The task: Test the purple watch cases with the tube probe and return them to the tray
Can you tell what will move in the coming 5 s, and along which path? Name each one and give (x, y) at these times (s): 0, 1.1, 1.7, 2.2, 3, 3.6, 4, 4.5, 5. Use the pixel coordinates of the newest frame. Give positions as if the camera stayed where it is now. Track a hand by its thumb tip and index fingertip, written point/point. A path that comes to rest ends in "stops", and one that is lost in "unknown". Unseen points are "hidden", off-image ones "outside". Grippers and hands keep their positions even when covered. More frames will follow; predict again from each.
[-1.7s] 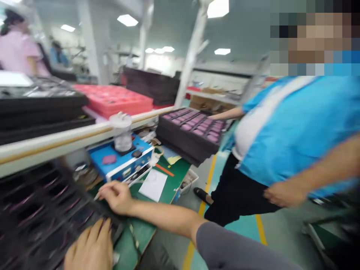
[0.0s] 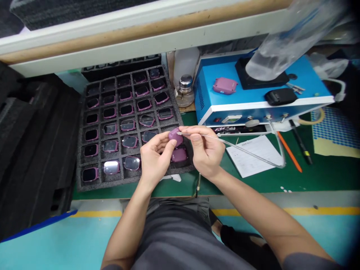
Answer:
clear tube probe with metal tip: (194, 134) (193, 135) (193, 134) (192, 133) (192, 133) (198, 132) (205, 129) (193, 136) (189, 136)
purple watch case: (165, 114) (165, 114) (165, 114) (165, 114) (165, 114) (165, 114) (165, 114) (171, 135) (171, 138)
left hand: (178, 139)/(175, 133) (178, 141)/(176, 132) (177, 140)/(175, 132) (176, 141)/(174, 132) (175, 141)/(173, 132) (170, 135)/(175, 126) (164, 120)/(167, 115) (173, 140)/(170, 133) (175, 141)/(173, 133)
right hand: (194, 135)/(185, 134) (193, 136)/(185, 135) (192, 133)/(184, 133) (191, 133)/(183, 134) (190, 132)/(181, 133) (198, 132)/(189, 131) (207, 127)/(199, 126) (193, 138)/(185, 135) (187, 139)/(181, 137)

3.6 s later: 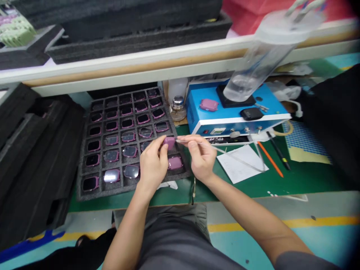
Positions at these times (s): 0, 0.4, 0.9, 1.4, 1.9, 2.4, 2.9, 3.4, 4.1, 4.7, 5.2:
clear tube probe with metal tip: (190, 143) (196, 140) (187, 146) (183, 146) (182, 147) (183, 147) (179, 147) (179, 147) (181, 145) stops
purple watch case: (161, 127) (161, 127) (168, 146) (168, 148) (168, 147) (169, 149) (163, 148) (163, 148) (166, 146) stops
left hand: (168, 145)/(171, 138) (162, 133)/(165, 128) (170, 150)/(168, 144) (171, 151)/(170, 144) (171, 151)/(170, 144) (172, 152)/(170, 145) (165, 152)/(167, 146) (165, 152)/(167, 147) (169, 150)/(167, 145) stops
right hand: (190, 142)/(183, 142) (197, 139)/(191, 137) (186, 147)/(180, 145) (182, 149)/(177, 147) (182, 148)/(177, 147) (181, 148)/(176, 147) (176, 148)/(169, 149) (176, 148)/(169, 149) (179, 145)/(173, 146) stops

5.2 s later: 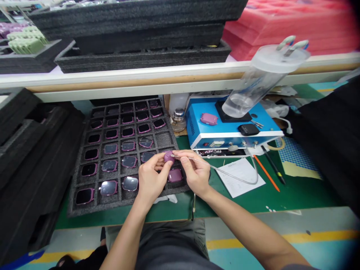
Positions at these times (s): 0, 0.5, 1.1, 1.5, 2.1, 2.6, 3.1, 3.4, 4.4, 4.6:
clear tube probe with metal tip: (185, 157) (185, 156) (187, 157) (198, 155) (199, 154) (189, 157) (188, 157) (188, 157) (188, 154) (188, 154)
purple watch case: (169, 157) (169, 157) (169, 156) (167, 148) (165, 139) stops
purple watch case: (159, 123) (159, 123) (159, 123) (159, 123) (174, 154) (172, 156) (173, 156) (172, 157) (171, 154) (171, 154)
right hand: (182, 157)/(176, 157) (182, 157)/(176, 156) (183, 157)/(178, 157) (194, 155)/(187, 154) (195, 157)/(189, 154) (188, 160)/(182, 158) (188, 159)/(182, 158) (188, 160)/(182, 159) (187, 156)/(181, 155) (187, 156)/(180, 155)

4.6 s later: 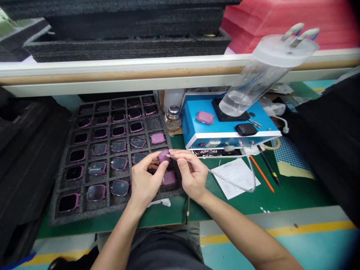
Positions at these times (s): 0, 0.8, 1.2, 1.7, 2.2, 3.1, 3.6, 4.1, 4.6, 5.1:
clear tube probe with metal tip: (182, 157) (182, 157) (182, 158) (181, 158) (181, 158) (187, 155) (186, 163) (189, 149) (178, 159) (176, 160)
purple watch case: (164, 156) (164, 156) (164, 157) (164, 157) (164, 157) (158, 124) (155, 128) stops
purple watch case: (150, 110) (150, 110) (150, 110) (150, 110) (150, 110) (155, 116) (157, 119) (156, 135) (162, 161) (160, 161)
left hand: (167, 161)/(166, 152) (167, 161)/(166, 152) (167, 161)/(166, 152) (168, 161)/(167, 153) (168, 161)/(167, 153) (154, 122)/(162, 118) (155, 120)/(157, 120) (156, 137)/(156, 135) (165, 163)/(160, 156) (166, 164)/(161, 157)
right hand: (180, 159)/(173, 158) (180, 159)/(173, 158) (180, 159)/(173, 159) (180, 159)/(173, 159) (180, 159)/(173, 158) (186, 158)/(180, 156) (189, 162)/(183, 158) (193, 150)/(185, 145) (177, 162)/(171, 158) (175, 161)/(170, 159)

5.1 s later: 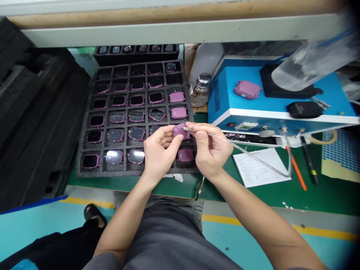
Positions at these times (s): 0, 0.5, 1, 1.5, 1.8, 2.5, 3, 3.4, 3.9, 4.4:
purple watch case: (181, 131) (180, 132) (180, 131) (180, 131) (181, 130) (180, 130) (175, 133) (177, 131) (180, 129) (178, 113)
left hand: (185, 136)/(180, 129) (185, 136)/(180, 129) (185, 136)/(181, 129) (185, 136)/(181, 128) (185, 135)/(181, 128) (183, 135)/(180, 128) (178, 136)/(178, 131) (178, 136)/(177, 130) (181, 134)/(177, 128) (173, 113)/(180, 105)
right hand: (198, 133)/(192, 130) (198, 133)/(192, 130) (197, 133)/(191, 130) (197, 133)/(191, 130) (197, 132)/(190, 130) (195, 131)/(188, 129) (192, 132)/(184, 132) (191, 131)/(183, 131) (194, 130)/(186, 129) (205, 134)/(196, 132)

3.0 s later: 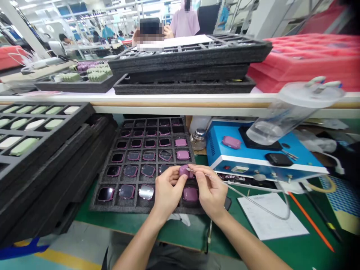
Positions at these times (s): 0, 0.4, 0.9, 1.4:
clear tube probe with metal tip: (201, 172) (201, 171) (203, 171) (209, 172)
purple watch case: (186, 172) (186, 170) (188, 169) (186, 156)
left hand: (187, 175)/(187, 170) (187, 175)/(186, 169) (190, 173)/(186, 167) (183, 156)/(188, 150)
right hand: (198, 172)/(192, 171) (198, 171)/(192, 171) (200, 170)/(193, 169) (209, 174)/(201, 172)

